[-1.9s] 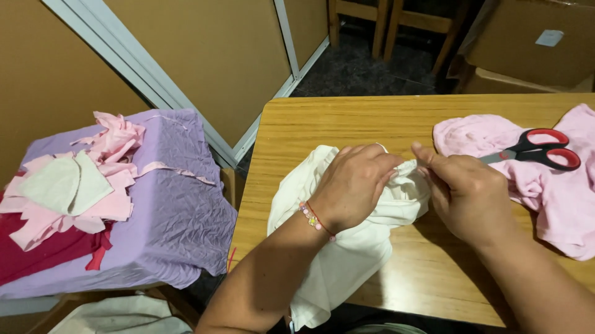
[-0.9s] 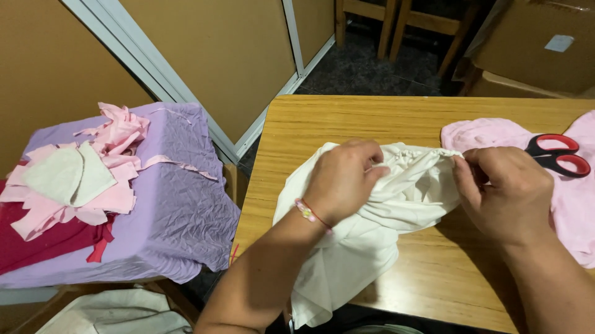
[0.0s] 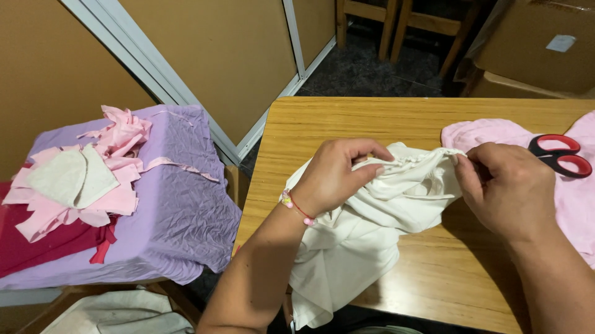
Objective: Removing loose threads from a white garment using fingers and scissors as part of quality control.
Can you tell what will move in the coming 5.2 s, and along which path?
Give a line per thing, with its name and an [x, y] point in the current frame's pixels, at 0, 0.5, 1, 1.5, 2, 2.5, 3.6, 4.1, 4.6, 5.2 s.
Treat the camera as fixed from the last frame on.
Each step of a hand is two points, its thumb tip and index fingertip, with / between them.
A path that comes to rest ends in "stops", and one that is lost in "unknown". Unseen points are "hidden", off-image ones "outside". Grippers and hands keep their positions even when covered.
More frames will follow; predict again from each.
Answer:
white garment: [361, 223] [357, 220] [357, 216] [349, 228] [352, 224] [353, 231] [359, 228] [365, 221] [363, 225] [361, 226]
left hand: [380, 169]/[391, 161] [352, 131]/[343, 150] [337, 120]/[336, 138] [418, 186]/[438, 160] [385, 157]/[385, 159] [410, 175]/[403, 175] [373, 152]/[379, 143] [359, 151]/[351, 156] [376, 160]/[375, 161] [386, 164]/[384, 166]
right hand: [461, 157]/[472, 161] [442, 178]/[456, 194] [445, 177]/[462, 198] [429, 188]/[440, 193] [494, 149]/[545, 80] [427, 177]/[420, 174] [428, 167]/[426, 167] [460, 155]/[467, 144] [446, 167]/[447, 162] [429, 181]/[425, 180]

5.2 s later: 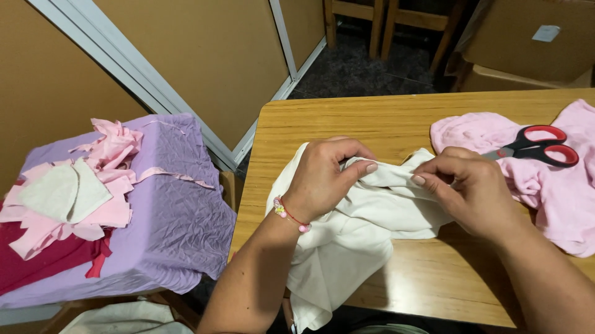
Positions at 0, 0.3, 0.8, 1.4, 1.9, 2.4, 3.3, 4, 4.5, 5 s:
white garment: [353, 226] [353, 226] [353, 227] [354, 226] [355, 226] [348, 238] [348, 240] stops
left hand: [374, 163]/[372, 165] [367, 155]/[376, 164] [370, 157]/[367, 172] [368, 156]/[362, 171] [366, 155]/[354, 172] [401, 195]/[404, 177] [397, 177]/[405, 182] [398, 180]/[420, 179] [404, 181]/[410, 185] [403, 181]/[408, 184]
right hand: [418, 178]/[415, 177] [428, 170]/[430, 174] [418, 179]/[421, 179] [419, 183]/[421, 181] [427, 175]/[428, 170] [422, 177]/[424, 175] [436, 175]/[438, 182] [422, 186]/[430, 186] [423, 185]/[436, 185] [426, 186]/[434, 192]

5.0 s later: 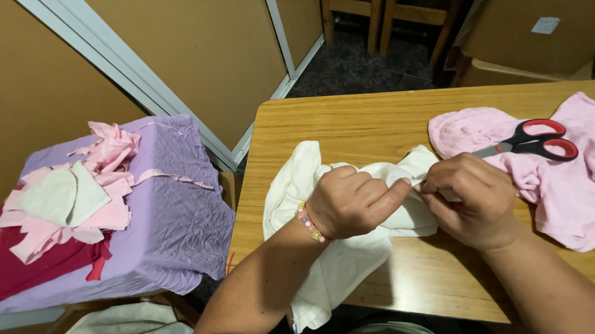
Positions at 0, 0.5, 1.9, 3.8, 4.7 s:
white garment: [346, 243] [345, 243] [345, 242] [351, 221] [343, 239]
left hand: [398, 179]/[403, 183] [397, 180]/[403, 182] [395, 176]/[402, 176] [343, 151]/[343, 147] [392, 183]/[398, 176]
right hand: [422, 184]/[430, 189] [415, 185]/[414, 180] [414, 184]/[413, 179] [543, 155]/[566, 139] [452, 170]/[438, 180]

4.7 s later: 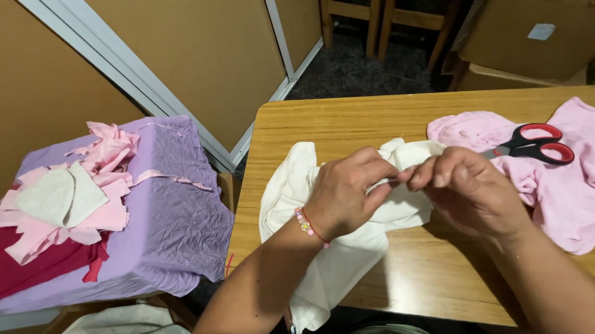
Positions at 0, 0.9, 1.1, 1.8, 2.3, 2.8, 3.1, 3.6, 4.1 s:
right hand: [450, 172]/[436, 183] [405, 189]/[400, 175] [413, 179]/[411, 183] [406, 177]/[407, 169] [420, 171]/[421, 165] [415, 183]/[412, 175] [413, 184]/[411, 179] [401, 185]/[407, 181] [419, 175]/[427, 174]

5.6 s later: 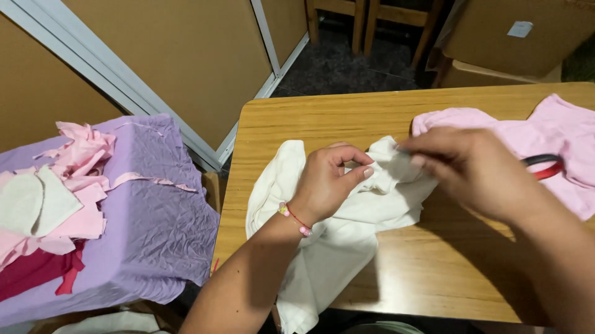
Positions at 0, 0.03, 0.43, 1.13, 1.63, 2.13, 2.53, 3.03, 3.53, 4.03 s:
red and black scissors: [521, 167] [512, 170] [491, 173] [497, 190] [504, 189] [497, 201] [489, 194] stops
left hand: [371, 170]/[372, 168] [371, 170]/[371, 168] [371, 167]/[372, 165] [377, 172]/[379, 170] [376, 172]/[379, 170] [378, 174]/[381, 172] [378, 176]/[384, 176] [379, 176]/[383, 176] stops
right hand: [414, 161]/[398, 147] [409, 167]/[395, 160] [394, 174]/[392, 172] [394, 181]/[405, 184] [409, 172]/[396, 155] [400, 183]/[401, 184] [392, 181]/[392, 183] stops

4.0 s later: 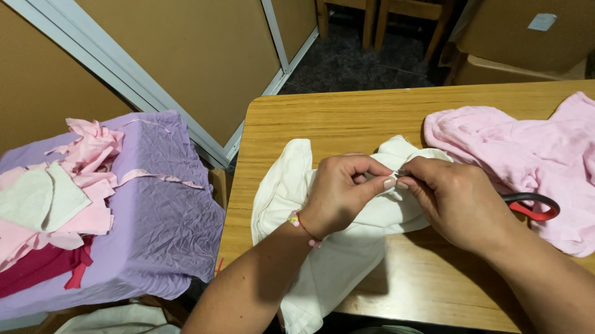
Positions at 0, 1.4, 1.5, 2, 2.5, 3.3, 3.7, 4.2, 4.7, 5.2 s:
white garment: [340, 236] [340, 241] [339, 240] [339, 241] [338, 248] [338, 239] [339, 234] stops
red and black scissors: [506, 199] [518, 207] [516, 197] [509, 202] stops
left hand: [392, 180]/[392, 180] [381, 174]/[382, 171] [382, 174]/[383, 170] [382, 175]/[383, 172] [386, 185]/[383, 181] [381, 174]/[384, 173] [365, 165]/[361, 172] [367, 164]/[371, 154] [354, 156]/[359, 157] [372, 167]/[380, 162]
right hand: [401, 182]/[403, 181] [425, 174]/[417, 131] [426, 177]/[418, 132] [385, 194]/[400, 176] [399, 172]/[409, 173] [427, 161]/[434, 166] [411, 166]/[420, 171] [419, 160]/[428, 168] [433, 152]/[442, 160] [403, 169]/[396, 162]

